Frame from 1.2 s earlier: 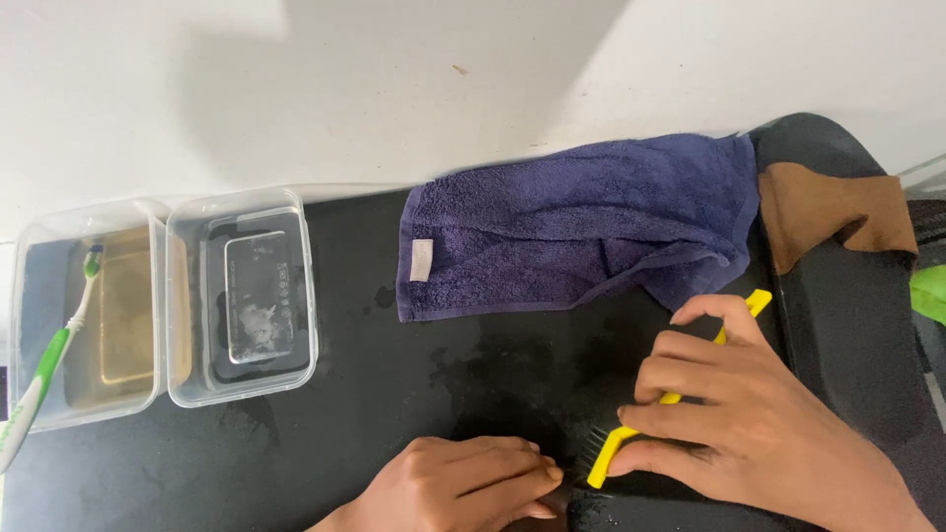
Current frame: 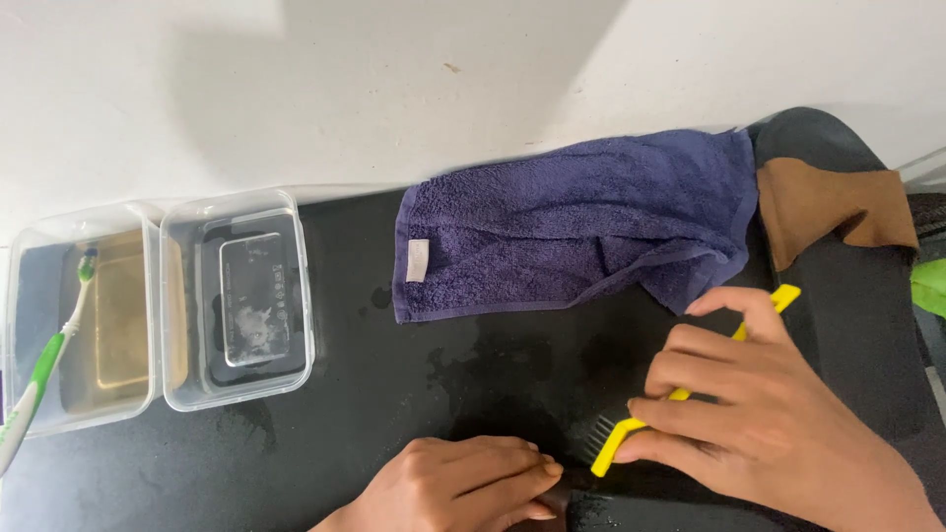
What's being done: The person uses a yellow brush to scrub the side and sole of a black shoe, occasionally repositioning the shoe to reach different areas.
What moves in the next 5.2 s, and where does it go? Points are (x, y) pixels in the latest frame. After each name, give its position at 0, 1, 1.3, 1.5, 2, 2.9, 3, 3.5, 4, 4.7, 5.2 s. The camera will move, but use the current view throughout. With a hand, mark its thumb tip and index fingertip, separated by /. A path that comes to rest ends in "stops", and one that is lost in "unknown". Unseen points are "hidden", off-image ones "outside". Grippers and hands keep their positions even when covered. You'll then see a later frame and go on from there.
yellow brush: (689, 386) (671, 414) (693, 372) (680, 406) (675, 413) (656, 436) (650, 421) (680, 391) (636, 440) (642, 440) (627, 419)
black sandal with brown strap: (628, 514) (627, 510) (629, 503) (628, 511) (628, 513) (629, 514) (629, 517) (636, 525) outside outside outside
left hand: (549, 515)/(557, 473) (548, 504)/(551, 457) (546, 503)/(549, 455) (545, 505)/(548, 464) (541, 492)/(548, 466) (537, 489)/(547, 469) (540, 486)/(552, 464) (569, 520)/(564, 488) (544, 487)/(547, 500) (544, 500)/(543, 508) (550, 483)/(532, 531)
right hand: (612, 446)/(638, 436) (593, 472)/(642, 442) (607, 410)/(642, 399) (598, 461)/(631, 442) (589, 476)/(630, 455) (583, 506)/(642, 483) (578, 493)/(634, 456) (598, 459)/(638, 427) (574, 508)/(614, 491) (594, 506)/(601, 487) (581, 487)/(593, 488)

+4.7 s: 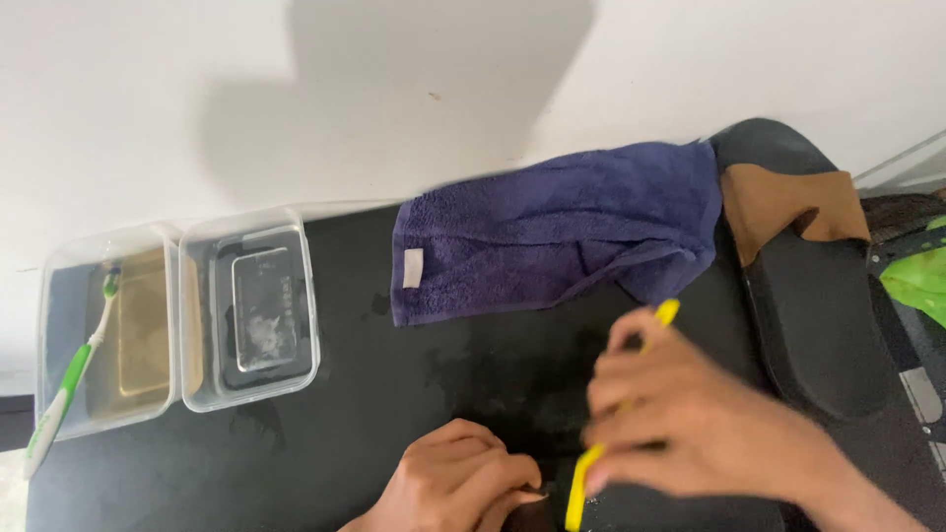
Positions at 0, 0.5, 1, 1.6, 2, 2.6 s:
yellow brush: (616, 414) (603, 396) (600, 398) (609, 400) (596, 429) (632, 361)
black sandal with brown strap: (613, 511) (612, 499) (613, 489) (616, 506) (615, 518) (602, 513)
left hand: (530, 472)/(531, 481) (536, 457)/(521, 502) (536, 467)/(518, 505) (529, 501)/(524, 506) (535, 486)/(515, 506) (533, 486)/(511, 492)
right hand: (574, 474)/(582, 459) (562, 457)/(575, 459) (558, 462)/(579, 464) (573, 443)/(576, 461) (563, 483)/(574, 476) (570, 454)/(593, 418)

